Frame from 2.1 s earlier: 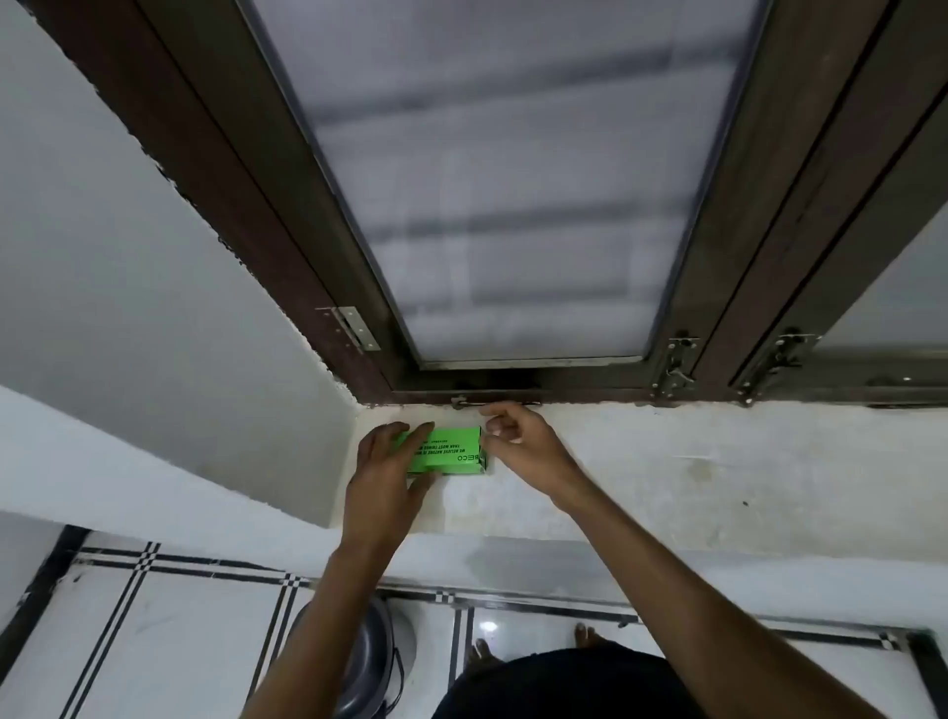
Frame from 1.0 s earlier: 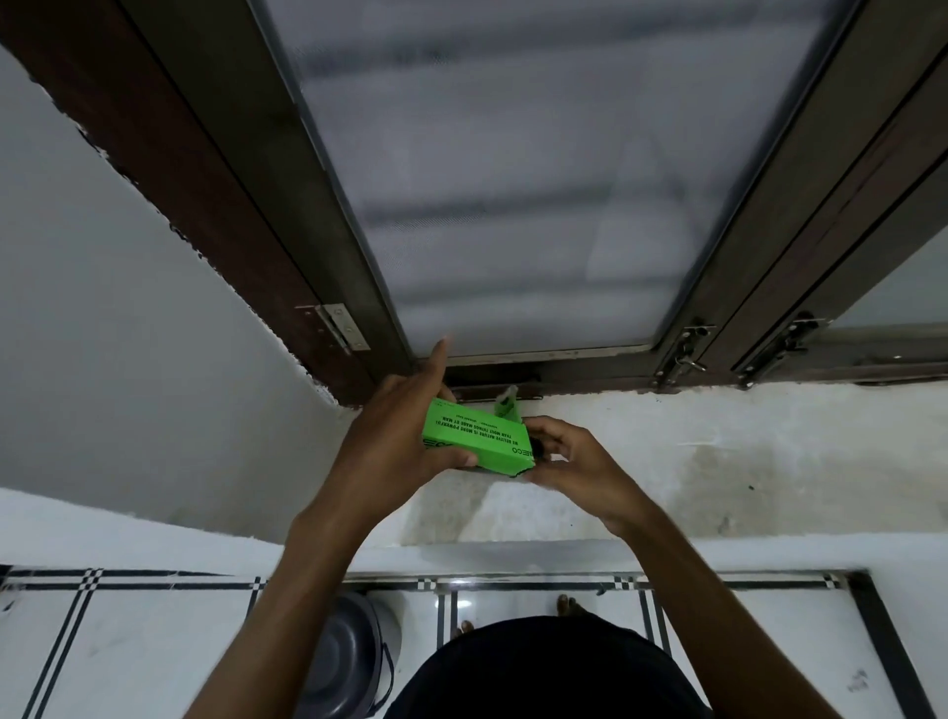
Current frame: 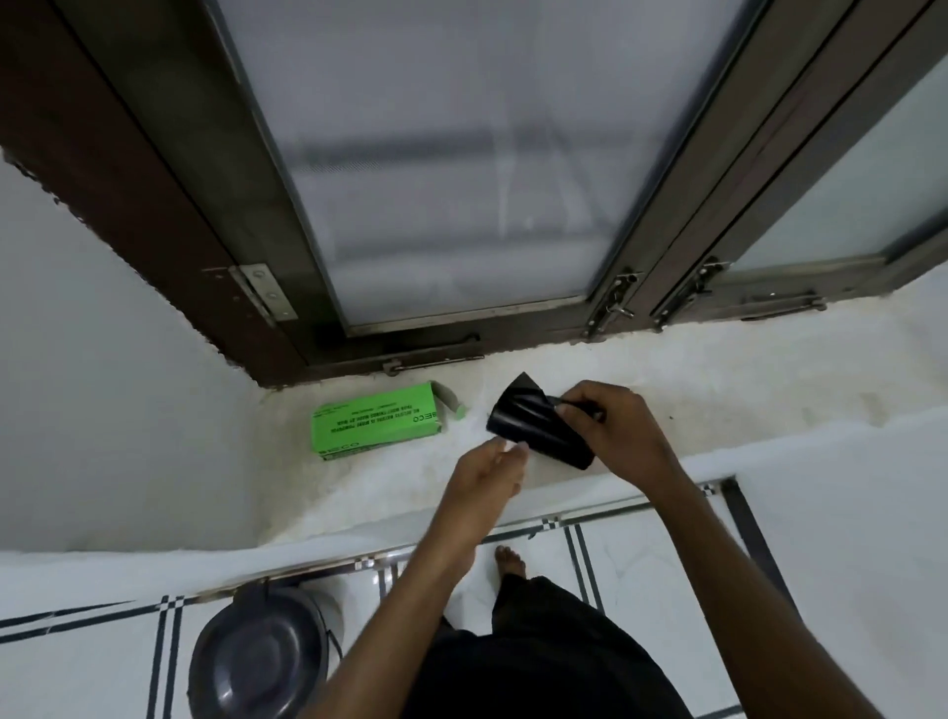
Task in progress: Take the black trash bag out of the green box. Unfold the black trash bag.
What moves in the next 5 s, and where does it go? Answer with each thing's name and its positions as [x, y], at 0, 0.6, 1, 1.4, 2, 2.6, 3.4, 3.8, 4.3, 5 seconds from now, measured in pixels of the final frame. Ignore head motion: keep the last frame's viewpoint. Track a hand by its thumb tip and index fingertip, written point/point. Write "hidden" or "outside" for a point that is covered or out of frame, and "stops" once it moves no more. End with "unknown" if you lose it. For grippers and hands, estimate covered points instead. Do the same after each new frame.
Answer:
green cardboard box: [376, 420] [376, 420] [376, 420] [376, 420] [376, 420] [376, 420] [376, 420] [376, 420] [376, 420] [395, 416]
roll of black trash bags: [541, 430] [584, 382] [616, 413] [683, 404] [651, 403] [662, 394] [642, 380] [628, 383] [586, 387] [497, 404]
black trash bag: hidden [624, 370] [681, 385] [748, 378] [736, 382] [757, 377] [749, 377] [734, 377] stops
left hand: [526, 449]/[528, 449] [617, 375]/[612, 373] [646, 390]/[628, 389] [707, 381]/[696, 380] [667, 383]/[664, 385] [669, 369]/[672, 371] [639, 357]/[652, 357] [633, 360]/[615, 347] [566, 379]/[550, 355] [406, 439]/[376, 391]
right hand: [562, 411]/[562, 419] [756, 347]/[739, 349] [855, 336]/[850, 339] [709, 360]/[685, 351] [747, 366]/[769, 366] [723, 372]/[695, 334] [692, 354]/[699, 355] [717, 348]/[701, 319] [614, 419]/[608, 366] [528, 415]/[518, 394]

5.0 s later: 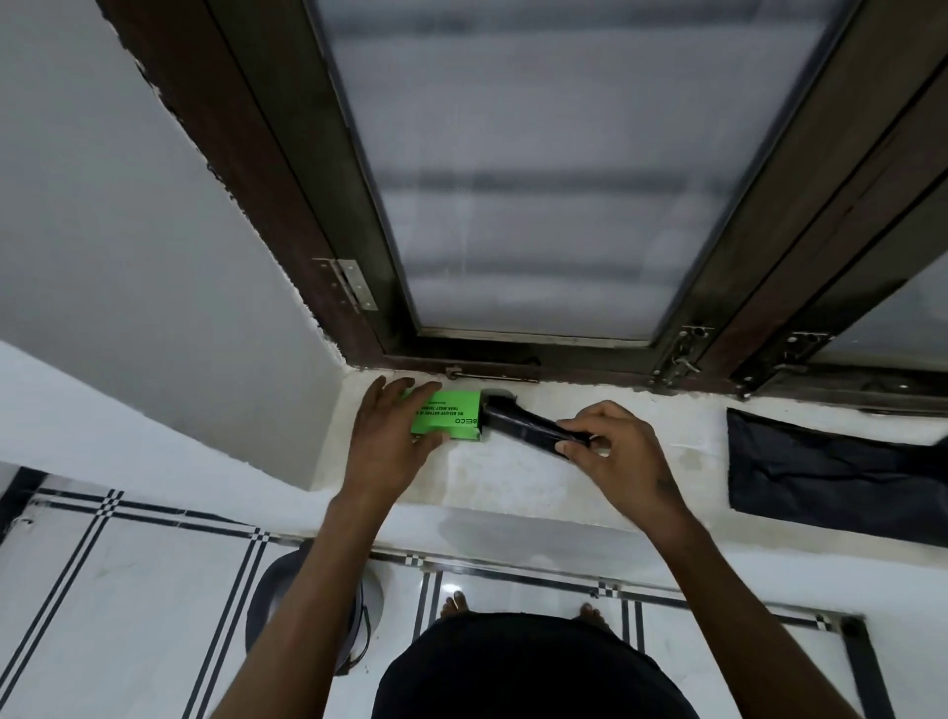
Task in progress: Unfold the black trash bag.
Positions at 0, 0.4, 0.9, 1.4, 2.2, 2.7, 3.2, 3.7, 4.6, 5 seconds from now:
black trash bag: [844, 477] [844, 477] [844, 477] [844, 477] [844, 477] [844, 477] [844, 477] [823, 483] outside outside
left hand: [445, 436]/[431, 387] [456, 445]/[447, 391] [453, 444]/[441, 392] [452, 445]/[439, 394] [441, 447]/[421, 385] [446, 448]/[434, 385] [774, 497]/[784, 463] [767, 500]/[796, 502] outside outside
right hand: [561, 444]/[556, 421] [493, 428]/[500, 407] [504, 436]/[503, 419] [492, 436]/[487, 428] [495, 445]/[498, 422] [517, 443]/[506, 416] outside outside outside outside

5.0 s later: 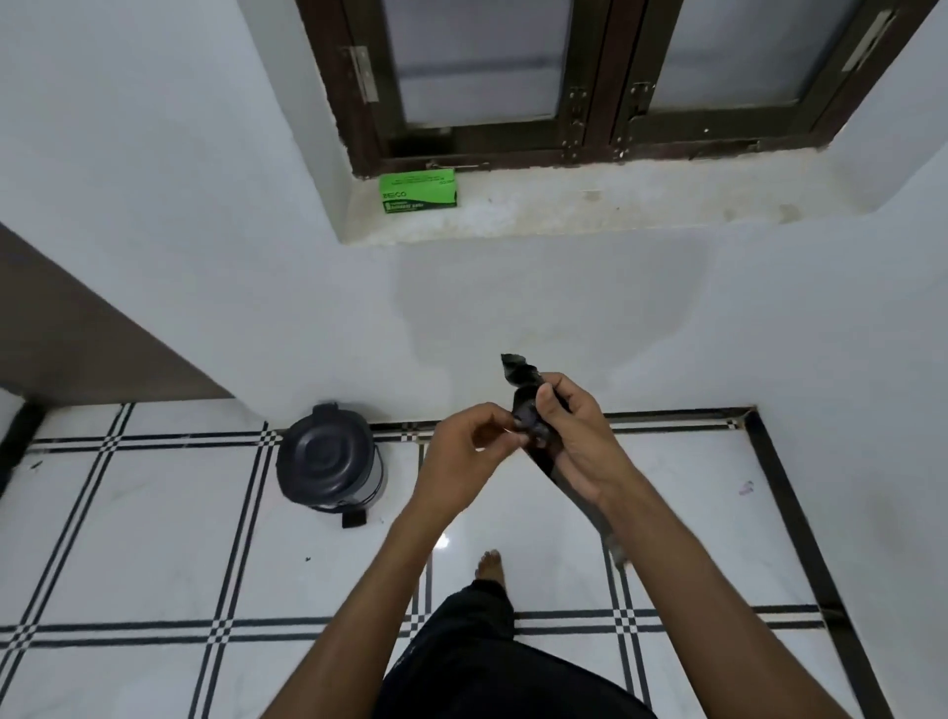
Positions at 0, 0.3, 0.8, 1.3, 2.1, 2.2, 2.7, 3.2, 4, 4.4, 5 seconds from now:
black trash bag: [539, 430] [477, 517] [274, 525] [150, 517] [187, 418] [184, 422] [200, 377] [197, 377] [154, 396] [184, 395] [172, 448]
left hand: [523, 437]/[520, 434] [416, 492]/[437, 490] [149, 525]/[167, 513] [77, 544]/[95, 513] [129, 399]/[147, 405] [113, 391]/[131, 391] [69, 369]/[77, 362] [59, 379]/[43, 376] outside [26, 439]/[19, 460] [17, 414]/[19, 427]
right hand: [535, 383]/[521, 385] [469, 502]/[470, 465] [349, 459]/[341, 451] [118, 489]/[139, 438] [167, 392]/[197, 348] [206, 378]/[230, 337] [318, 361]/[286, 356] [320, 364]/[332, 360] [259, 391]/[272, 384] [276, 449]/[292, 439] [278, 448]/[292, 439]

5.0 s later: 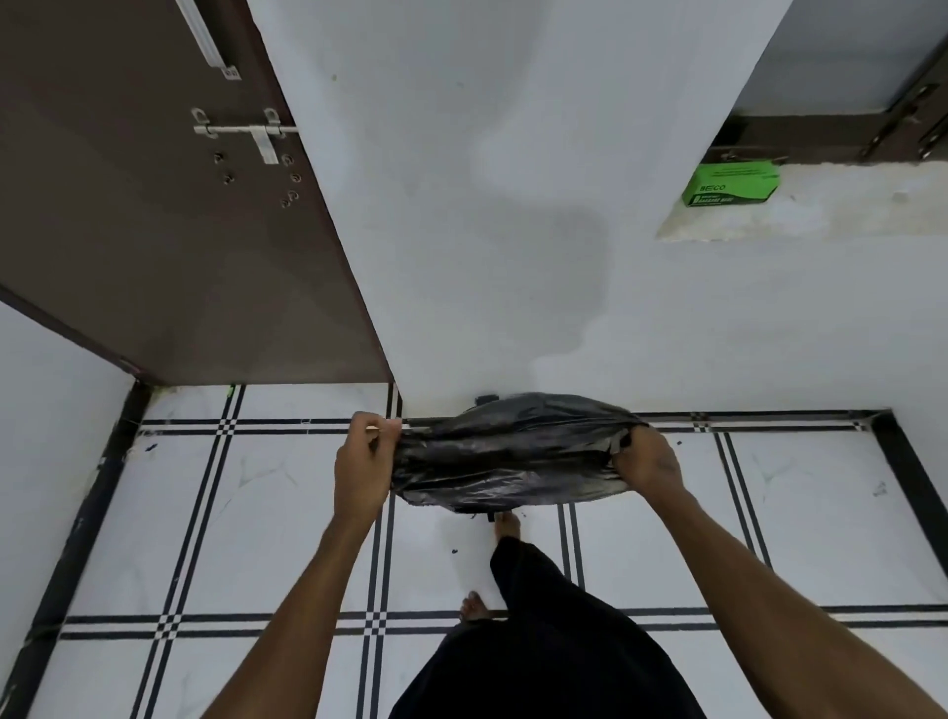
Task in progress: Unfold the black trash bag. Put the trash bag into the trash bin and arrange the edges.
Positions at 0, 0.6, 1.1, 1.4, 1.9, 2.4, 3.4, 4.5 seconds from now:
black trash bag: [511, 454] [496, 464] [500, 467] [505, 428] [504, 403] [497, 448] stops
left hand: [399, 418]/[390, 431] [395, 452]/[395, 435] [421, 448]/[422, 441] [430, 423]/[436, 418] [444, 419]/[446, 412] [457, 446]/[453, 450] [439, 425]/[437, 432] [454, 455]/[451, 466]
right hand: [623, 457]/[622, 446] [590, 480]/[576, 468] [565, 484]/[551, 459] [568, 450]/[550, 415] [541, 427]/[544, 395] [524, 465]/[528, 435] [534, 432]/[522, 410] [540, 469]/[541, 446]

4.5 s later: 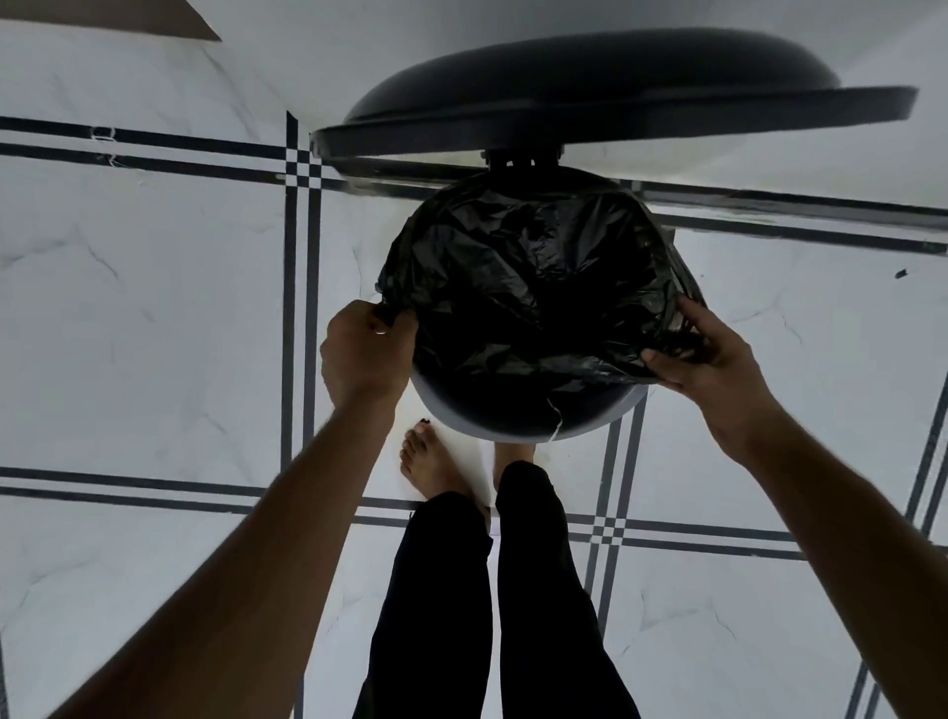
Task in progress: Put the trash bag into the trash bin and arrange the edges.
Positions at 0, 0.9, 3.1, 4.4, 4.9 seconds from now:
black trash bag: [536, 282] [530, 304] [541, 292] [542, 306] [536, 304]
left hand: [409, 307]/[402, 329] [408, 400]/[408, 386] [409, 358]/[418, 368] [445, 242]/[434, 204] [430, 171]/[444, 178]
right hand: [643, 364]/[660, 298] [623, 427]/[617, 399] [521, 326]/[523, 309] [646, 221]/[636, 183] [642, 191]/[623, 196]

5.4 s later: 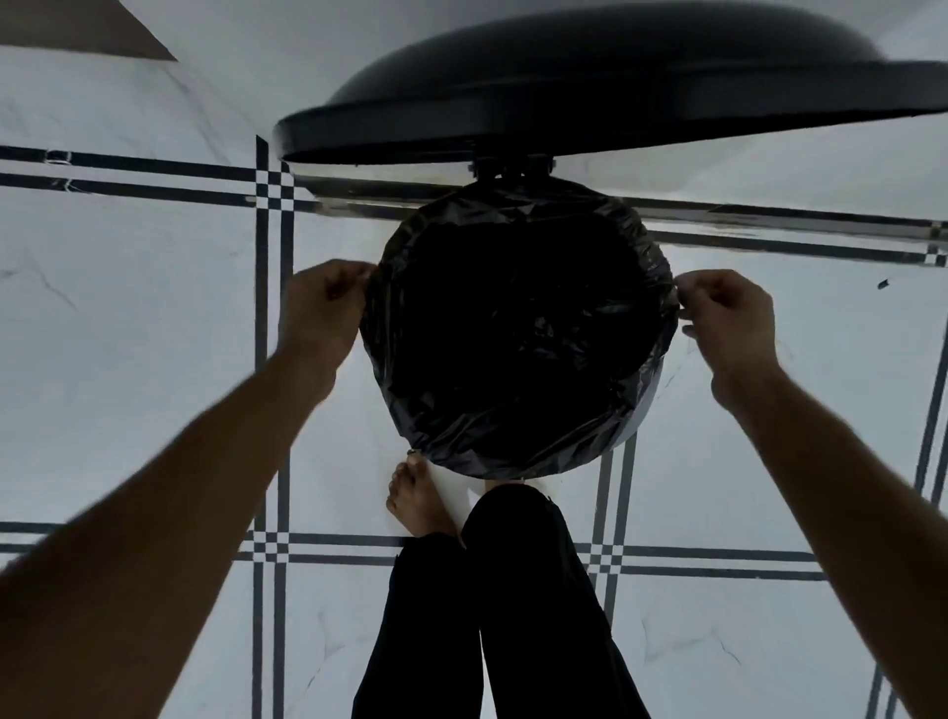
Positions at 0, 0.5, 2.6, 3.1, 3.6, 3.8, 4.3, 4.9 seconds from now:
black trash bag: [518, 326] [532, 322] [516, 324] [532, 313] [533, 320] [530, 316] [535, 320] [546, 319]
left hand: [376, 276]/[386, 272] [455, 463]/[447, 453] [429, 469]/[442, 462] [413, 461]/[441, 451] [384, 442]/[403, 430] [353, 379]/[370, 375] [385, 309]/[391, 302] [398, 285]/[397, 275]
right hand: [679, 288]/[677, 284] [663, 374]/[671, 375] unknown

